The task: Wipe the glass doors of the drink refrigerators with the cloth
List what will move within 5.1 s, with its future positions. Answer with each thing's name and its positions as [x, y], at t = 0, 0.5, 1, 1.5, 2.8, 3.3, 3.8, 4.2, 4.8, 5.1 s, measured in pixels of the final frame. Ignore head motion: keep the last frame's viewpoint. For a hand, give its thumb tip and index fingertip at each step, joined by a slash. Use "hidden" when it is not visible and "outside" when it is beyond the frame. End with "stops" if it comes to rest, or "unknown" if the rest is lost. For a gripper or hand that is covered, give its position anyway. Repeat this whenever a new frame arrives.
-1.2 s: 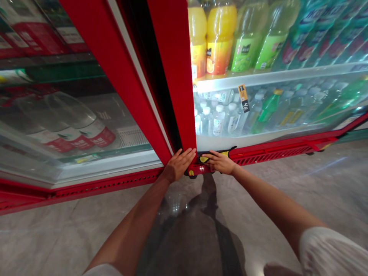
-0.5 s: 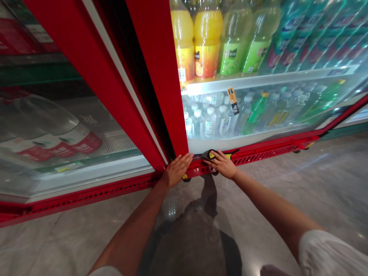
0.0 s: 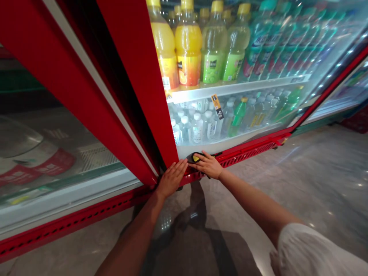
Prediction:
yellow and gray cloth: [200, 158] [219, 149] [235, 143] [250, 138] [258, 129] [251, 134] [283, 121] [275, 122] [280, 125] [280, 124]
left hand: [177, 175]/[189, 163] [197, 167]/[208, 156] [204, 162]/[217, 151] [224, 155]/[237, 145] [226, 154]/[235, 142] [226, 154]/[234, 143] [239, 146]/[249, 137] [255, 142]/[263, 133] [264, 135]/[275, 124] [266, 133]/[275, 121]
right hand: [201, 165]/[190, 164] [219, 150]/[230, 136] [222, 135]/[224, 128] [245, 131]/[251, 118] [254, 118]/[258, 115] [255, 130]/[261, 125] [282, 112]/[283, 110] [282, 118]/[284, 115] [287, 118]/[289, 115] [287, 117]/[289, 114]

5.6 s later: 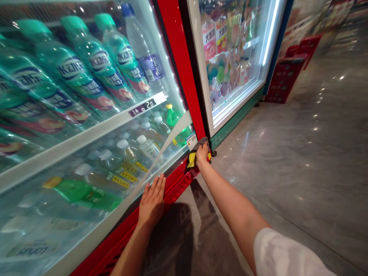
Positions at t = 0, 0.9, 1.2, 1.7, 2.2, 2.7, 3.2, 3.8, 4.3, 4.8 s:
yellow and gray cloth: [197, 154] [197, 142] [193, 150] [189, 160] [187, 154] [185, 150] [161, 168] [147, 176] [136, 196] [109, 219]
left hand: [160, 195]/[165, 178] [162, 196]/[166, 177] [159, 196]/[166, 178] [159, 197]/[166, 179] [150, 206]/[159, 185] [141, 210]/[152, 189] [116, 230]/[124, 205] outside/[75, 245] outside/[57, 264] outside
right hand: [200, 145]/[204, 138] [193, 138]/[200, 128] [192, 145]/[196, 131] [186, 159]/[185, 143] [184, 156]/[185, 140] [183, 151]/[182, 134] [159, 171]/[155, 153] [144, 181]/[132, 165] [134, 208]/[114, 208] [104, 233]/[78, 243]

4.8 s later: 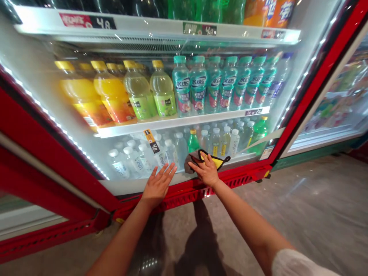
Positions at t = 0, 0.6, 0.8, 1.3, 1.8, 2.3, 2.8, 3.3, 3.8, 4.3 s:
yellow and gray cloth: [204, 162] [185, 165] [199, 164] [181, 171] [158, 173] [132, 173] [122, 181] [100, 179] [95, 175] [122, 189]
left hand: [168, 183]/[176, 168] [145, 189]/[158, 174] [137, 191]/[151, 175] [126, 196]/[136, 178] [116, 202]/[121, 182] [101, 214]/[102, 192] [86, 225]/[86, 200] [73, 223]/[67, 200] [70, 218]/[63, 193] [73, 215]/[64, 191]
right hand: [198, 169]/[187, 164] [176, 173]/[164, 169] [190, 170]/[179, 167] [173, 180]/[159, 180] [150, 181]/[135, 184] [123, 186]/[105, 180] [112, 193]/[90, 194] [87, 191]/[61, 191] [80, 184]/[48, 190] [114, 200]/[94, 205]

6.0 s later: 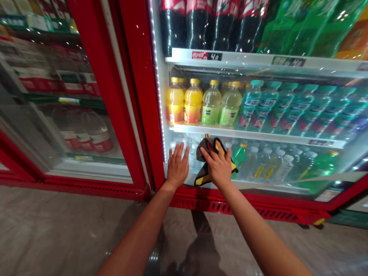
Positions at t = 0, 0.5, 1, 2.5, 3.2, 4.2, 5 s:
yellow and gray cloth: [213, 159] [233, 154] [251, 157] [275, 161] [300, 160] [322, 167] [357, 159]
left hand: [186, 160]/[189, 147] [204, 160]/[210, 146] [222, 161]/[232, 148] [241, 164]/[255, 151] [246, 166]/[263, 154] [284, 169]/[310, 158] [297, 168]/[323, 158]
right hand: [209, 159]/[201, 148] [231, 155]/[222, 140] [248, 157]/[241, 144] [275, 163]/[265, 148] [296, 163]/[307, 145] [316, 167]/[342, 154] [341, 158]/[365, 139]

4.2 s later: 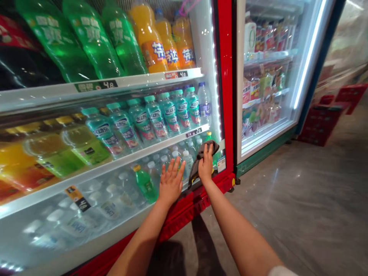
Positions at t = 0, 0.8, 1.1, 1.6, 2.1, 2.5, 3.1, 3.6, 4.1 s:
yellow and gray cloth: [203, 159] [216, 142] [224, 149] [226, 146] [226, 136] [226, 137] [214, 130] [205, 133] [195, 140]
left hand: [179, 179]/[185, 162] [188, 171]/[196, 155] [190, 169]/[197, 152] [196, 164]/[200, 148] [196, 163]/[200, 146] [192, 163]/[196, 146] [189, 158]/[192, 141] [180, 162]/[182, 143] [166, 167]/[167, 149]
right hand: [202, 160]/[206, 144] [211, 145]/[211, 128] [220, 152]/[222, 137] [222, 151]/[225, 135] [221, 134]/[228, 120] [221, 140]/[222, 124] [210, 134]/[208, 118] [202, 138]/[193, 123] [185, 143]/[184, 126]

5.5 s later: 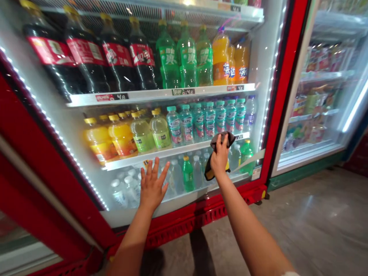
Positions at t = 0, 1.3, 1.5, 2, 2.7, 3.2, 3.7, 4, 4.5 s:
yellow and gray cloth: [219, 153] [189, 163] [200, 166] [183, 171] [143, 168] [118, 174] [103, 179] [106, 185] [96, 183]
left hand: [167, 181]/[169, 163] [151, 188]/[149, 167] [149, 189]/[147, 170] [145, 192]/[142, 173] [127, 198]/[120, 178] [97, 207]/[82, 186] [84, 212]/[63, 195] [77, 218]/[62, 198] [67, 219]/[51, 202]
right hand: [216, 152]/[220, 135] [180, 167]/[172, 154] [195, 166]/[188, 153] [179, 172]/[169, 160] [136, 170]/[121, 157] [110, 178]/[90, 167] [93, 182]/[69, 174] [92, 189]/[63, 188] [80, 192]/[53, 194]

